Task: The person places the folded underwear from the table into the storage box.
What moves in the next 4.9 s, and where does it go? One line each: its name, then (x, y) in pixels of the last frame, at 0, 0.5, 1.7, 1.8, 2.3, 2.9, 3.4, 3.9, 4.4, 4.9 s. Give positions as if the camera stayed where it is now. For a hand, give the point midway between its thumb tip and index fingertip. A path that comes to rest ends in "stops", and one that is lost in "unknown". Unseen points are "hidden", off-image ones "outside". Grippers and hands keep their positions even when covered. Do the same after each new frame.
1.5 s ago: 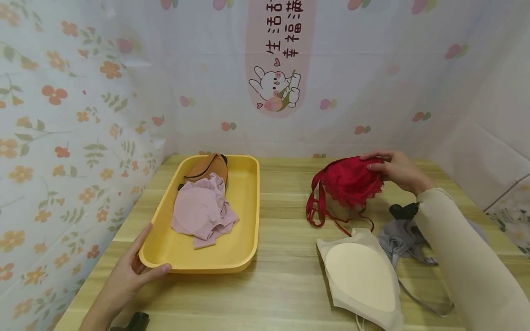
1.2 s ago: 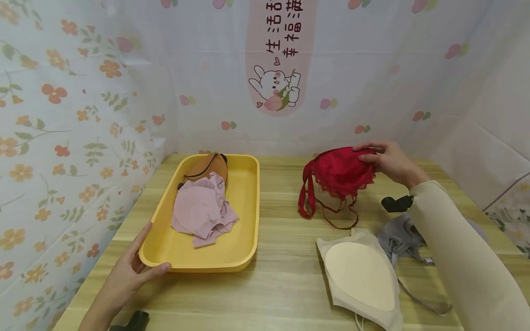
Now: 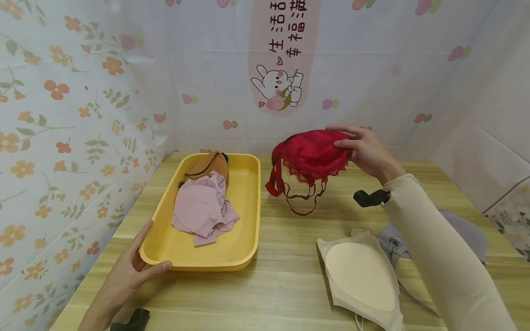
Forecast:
red lace bra: (314, 154) (298, 144) (237, 145) (232, 148) (209, 171) (194, 203) (190, 218) (189, 235) stops
right hand: (332, 134) (317, 122) (262, 126) (256, 129) (231, 150) (212, 179) (202, 194) (198, 213) (194, 215) (196, 205)

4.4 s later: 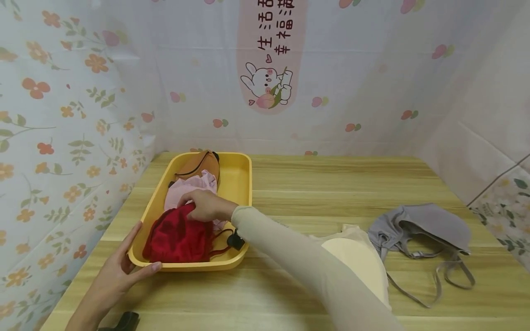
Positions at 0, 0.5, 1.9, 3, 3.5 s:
right hand: (184, 216) (186, 205) (261, 162) (383, 165) (422, 172)

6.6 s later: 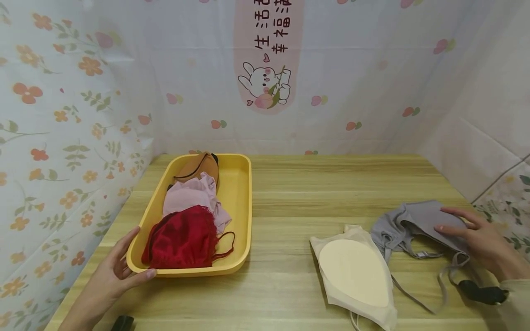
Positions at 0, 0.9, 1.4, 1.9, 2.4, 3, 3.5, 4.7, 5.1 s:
gray bra: (426, 221) (429, 219) (431, 213) (433, 202) (434, 189) (427, 177) (423, 165) (417, 153) (420, 143)
right hand: (444, 213) (453, 214) (458, 209) (460, 199) (465, 186) (458, 175) (455, 161) (448, 146) (451, 137)

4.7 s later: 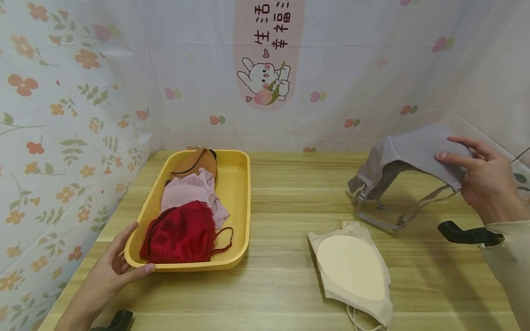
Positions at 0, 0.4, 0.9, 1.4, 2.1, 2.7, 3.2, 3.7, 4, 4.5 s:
gray bra: (415, 150) (418, 140) (409, 130) (393, 127) (371, 124) (353, 121) (336, 120) (312, 118) (303, 113) (286, 107)
right hand: (446, 144) (449, 135) (442, 123) (426, 119) (404, 115) (384, 111) (363, 108) (337, 104) (327, 100) (307, 91)

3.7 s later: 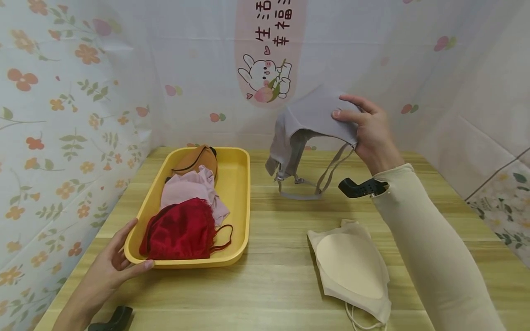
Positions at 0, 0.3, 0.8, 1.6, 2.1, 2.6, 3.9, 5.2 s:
gray bra: (313, 116) (304, 111) (286, 105) (249, 97) (229, 101) (213, 108) (214, 161) (216, 173)
right hand: (338, 102) (328, 98) (308, 89) (271, 83) (251, 88) (236, 96) (230, 152) (231, 173)

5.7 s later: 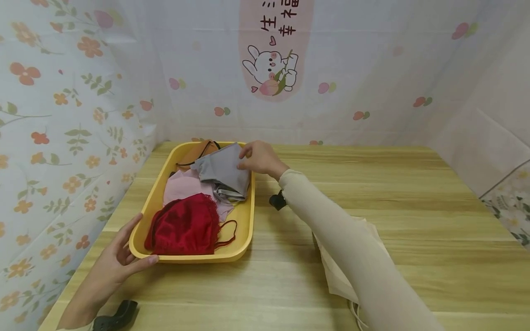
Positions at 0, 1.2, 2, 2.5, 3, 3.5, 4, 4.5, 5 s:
cream padded bra: (341, 270) (341, 270) (341, 270) (341, 270) (341, 270) (341, 270) (341, 270) (367, 266) (363, 250)
right hand: (241, 163) (265, 169) (299, 213) (333, 225) (348, 238) (360, 236) (356, 245) (355, 245) (356, 225)

